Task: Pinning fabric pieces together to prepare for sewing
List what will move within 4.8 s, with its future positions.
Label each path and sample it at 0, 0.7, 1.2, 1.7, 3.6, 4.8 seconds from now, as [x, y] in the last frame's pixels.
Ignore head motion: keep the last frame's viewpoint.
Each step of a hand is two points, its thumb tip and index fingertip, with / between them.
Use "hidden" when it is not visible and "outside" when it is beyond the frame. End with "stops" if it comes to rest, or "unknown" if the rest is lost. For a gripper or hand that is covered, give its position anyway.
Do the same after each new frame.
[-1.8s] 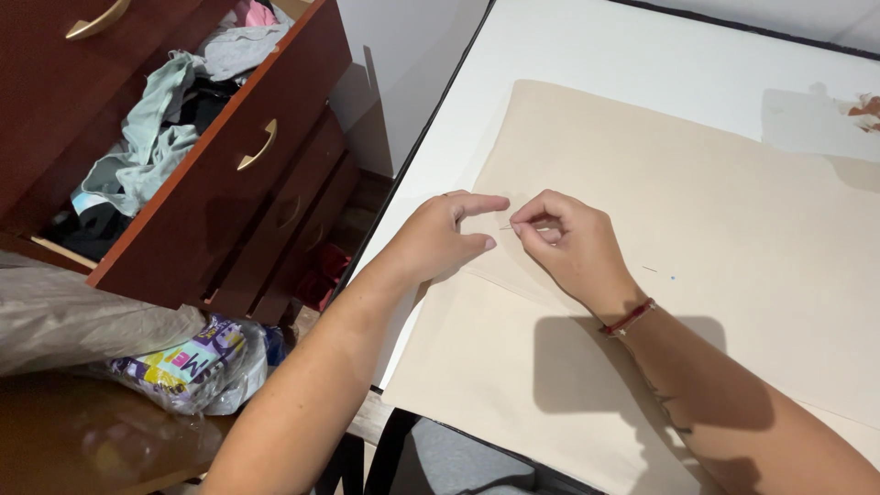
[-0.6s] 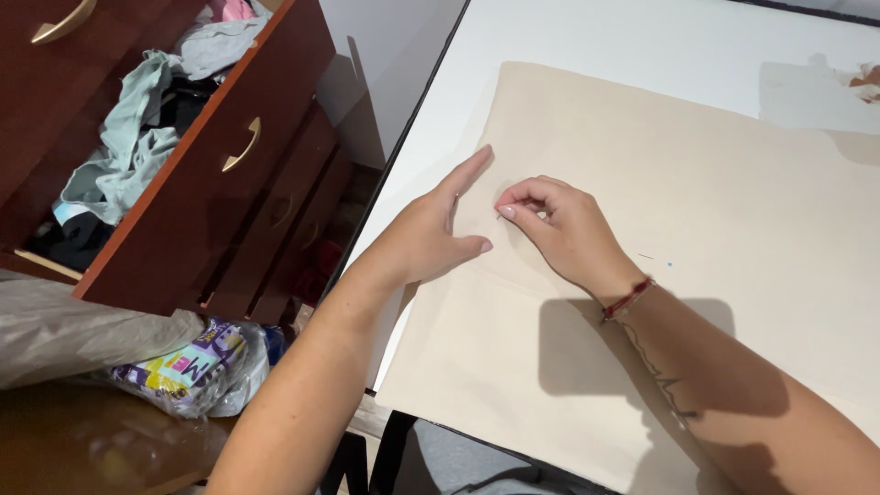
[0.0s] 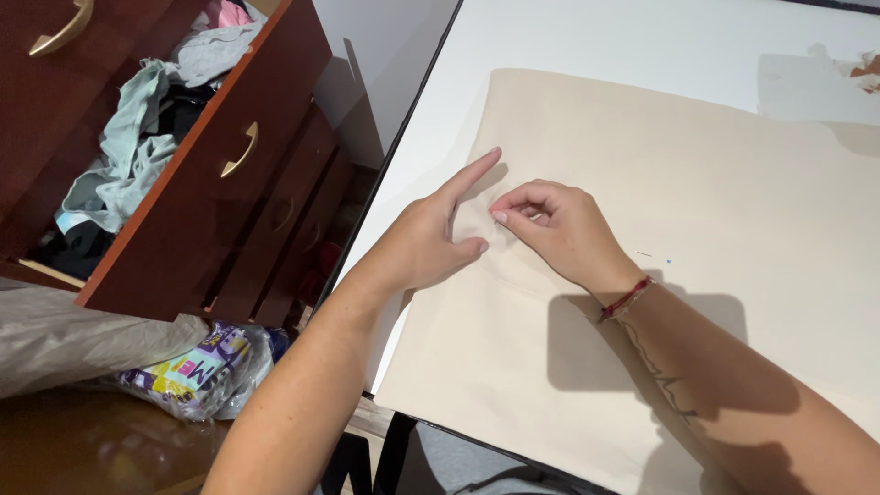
cream feather-print fabric: [649, 279] [647, 279] [662, 278] [640, 274] [652, 309] [636, 306]
ball-head sewing pin: [495, 219] [494, 223] [486, 237] stops
left hand: [483, 258]/[493, 160] [483, 254]/[502, 162] [454, 231]/[466, 181] [526, 267]/[537, 199] [846, 338]/outside [868, 343]/outside
right hand: [500, 217]/[494, 207] [503, 218]/[496, 217] [558, 189]/[542, 182] [728, 340]/[751, 261] outside [875, 384]/[879, 382]

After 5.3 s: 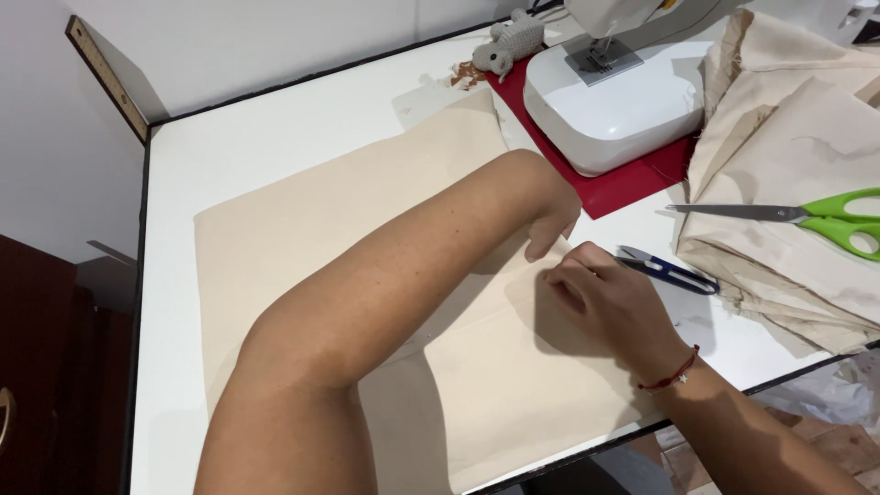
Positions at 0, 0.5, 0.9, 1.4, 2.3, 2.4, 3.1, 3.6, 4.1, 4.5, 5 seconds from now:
cream feather-print fabric: [410, 327] [408, 325] [407, 324] [407, 325] [406, 331] [410, 327] [403, 298] [393, 303] [390, 305] [393, 323] [218, 249]
ball-head sewing pin: [545, 276] [542, 278] [536, 280] [535, 277] [544, 258] [544, 258] [544, 258] [544, 258] [544, 258] [544, 258] hidden
left hand: [524, 254]/[557, 233] [522, 257]/[553, 229] [517, 251]/[547, 236] [518, 254]/[543, 248] [516, 231]/[549, 225] [528, 209]/[545, 204] [184, 402]/[219, 328] [159, 471]/[196, 399] outside/[254, 431] outside/[242, 469] unknown
right hand: [557, 285]/[554, 279] [552, 291]/[553, 283] [548, 287]/[547, 281] [546, 278]/[543, 272] [555, 282]/[552, 276] [558, 281]/[546, 273] [555, 253]/[539, 262] [613, 286]/[559, 250] [578, 372]/[538, 324] [650, 313]/[584, 327] unknown

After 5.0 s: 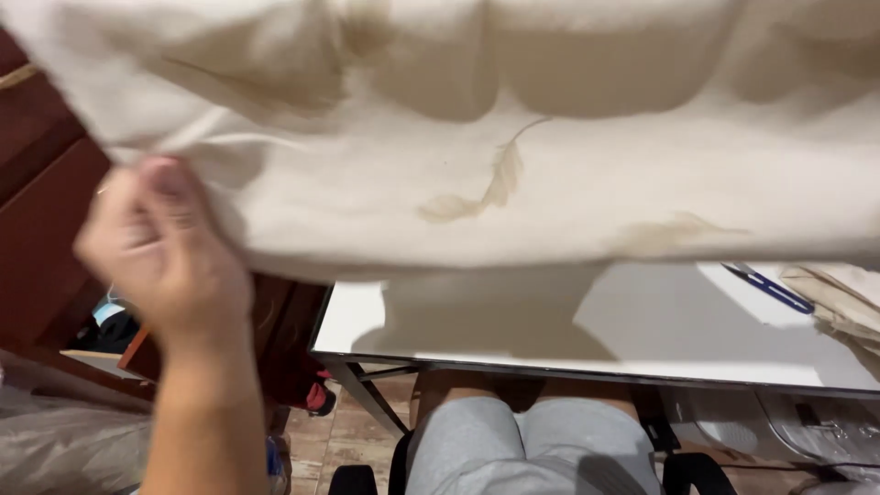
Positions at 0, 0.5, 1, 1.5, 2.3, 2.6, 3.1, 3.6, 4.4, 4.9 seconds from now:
cream feather-print fabric: [495, 138] [583, 335] [555, 338] [568, 340] [571, 317] [567, 300] [572, 311] [574, 318] [572, 301] [571, 305]
left hand: [169, 172]/[213, 205] [342, 196]/[343, 177] [487, 381]/[490, 297] [477, 391]/[497, 322] [439, 265]/[428, 221] [446, 219]/[444, 202] [498, 240]/[497, 236] [502, 240]/[497, 243] [504, 224]/[499, 222] [500, 220]/[498, 221]

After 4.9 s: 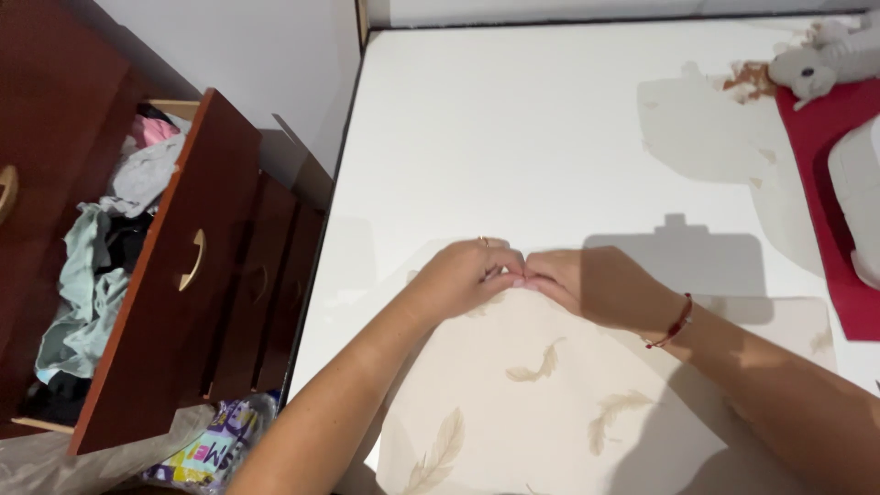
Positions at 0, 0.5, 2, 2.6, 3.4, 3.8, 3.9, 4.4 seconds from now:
cream feather-print fabric: [612, 443] [610, 443] [627, 457] [622, 458] [630, 458] [624, 462] [627, 469] [621, 489]
left hand: [523, 287]/[520, 283] [460, 282]/[437, 282] [666, 303]/[651, 302] [659, 290]/[666, 299] [534, 290]/[529, 277] [434, 269]/[416, 264] [430, 252]/[417, 250] [594, 368]/[585, 293]
right hand: [537, 287]/[534, 287] [540, 287]/[533, 279] [702, 304]/[713, 312] [730, 307]/[712, 298] [727, 305]/[737, 287] [722, 299]/[761, 292] [720, 300]/[745, 269] [628, 391]/[642, 318]

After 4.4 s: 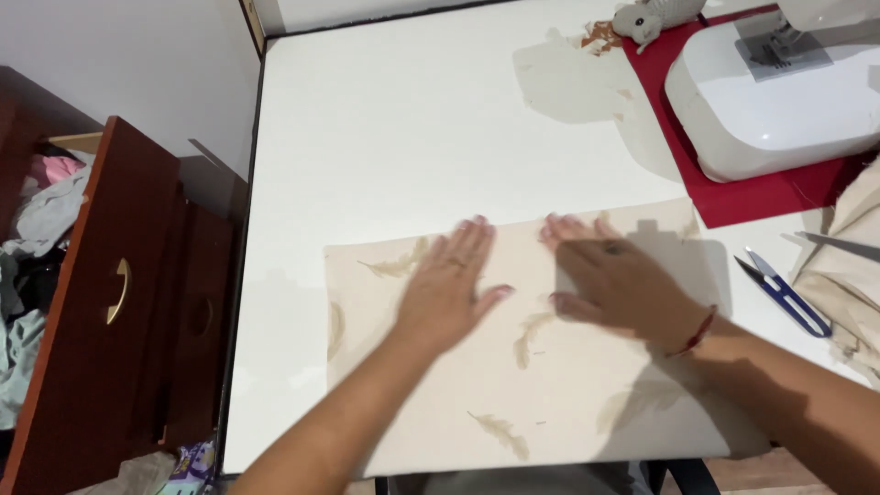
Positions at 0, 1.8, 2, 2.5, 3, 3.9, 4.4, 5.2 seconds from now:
cream feather-print fabric: [536, 378] [531, 377] [531, 377] [531, 377] [531, 377] [515, 395] [511, 405] [511, 397]
left hand: [508, 292]/[490, 230] [330, 258]/[334, 229] [333, 256]/[339, 231] [336, 254]/[342, 230] [335, 252]/[334, 227] [394, 280]/[384, 251] [384, 299]/[385, 274] [383, 295]/[384, 274]

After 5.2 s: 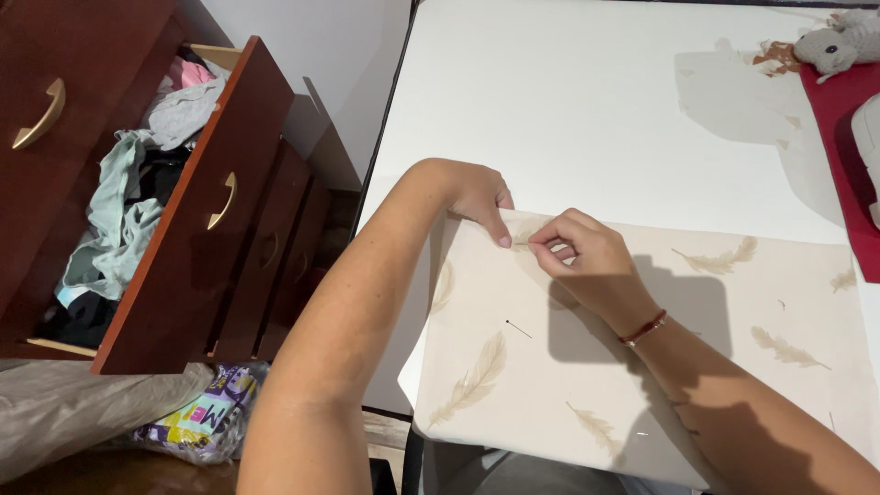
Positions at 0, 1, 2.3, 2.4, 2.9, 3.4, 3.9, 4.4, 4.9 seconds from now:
black-headed sewing pin: [518, 329] [518, 329] [518, 329] [518, 329] [518, 329] [518, 329] [518, 329] [686, 305] outside
left hand: [504, 255]/[502, 236] [501, 255]/[500, 237] [497, 251]/[509, 237] [498, 251]/[510, 238] [503, 256]/[515, 246] [508, 257]/[514, 245] [520, 204]/[497, 219] [679, 240]/[629, 241] [815, 273]/[790, 256]
right hand: [537, 247]/[538, 242] [533, 248]/[536, 250] [534, 255]/[535, 249] [534, 256]/[536, 250] [536, 252]/[536, 247] [534, 252]/[532, 246] [516, 341]/[521, 323] [835, 289]/[771, 277] [876, 276]/outside

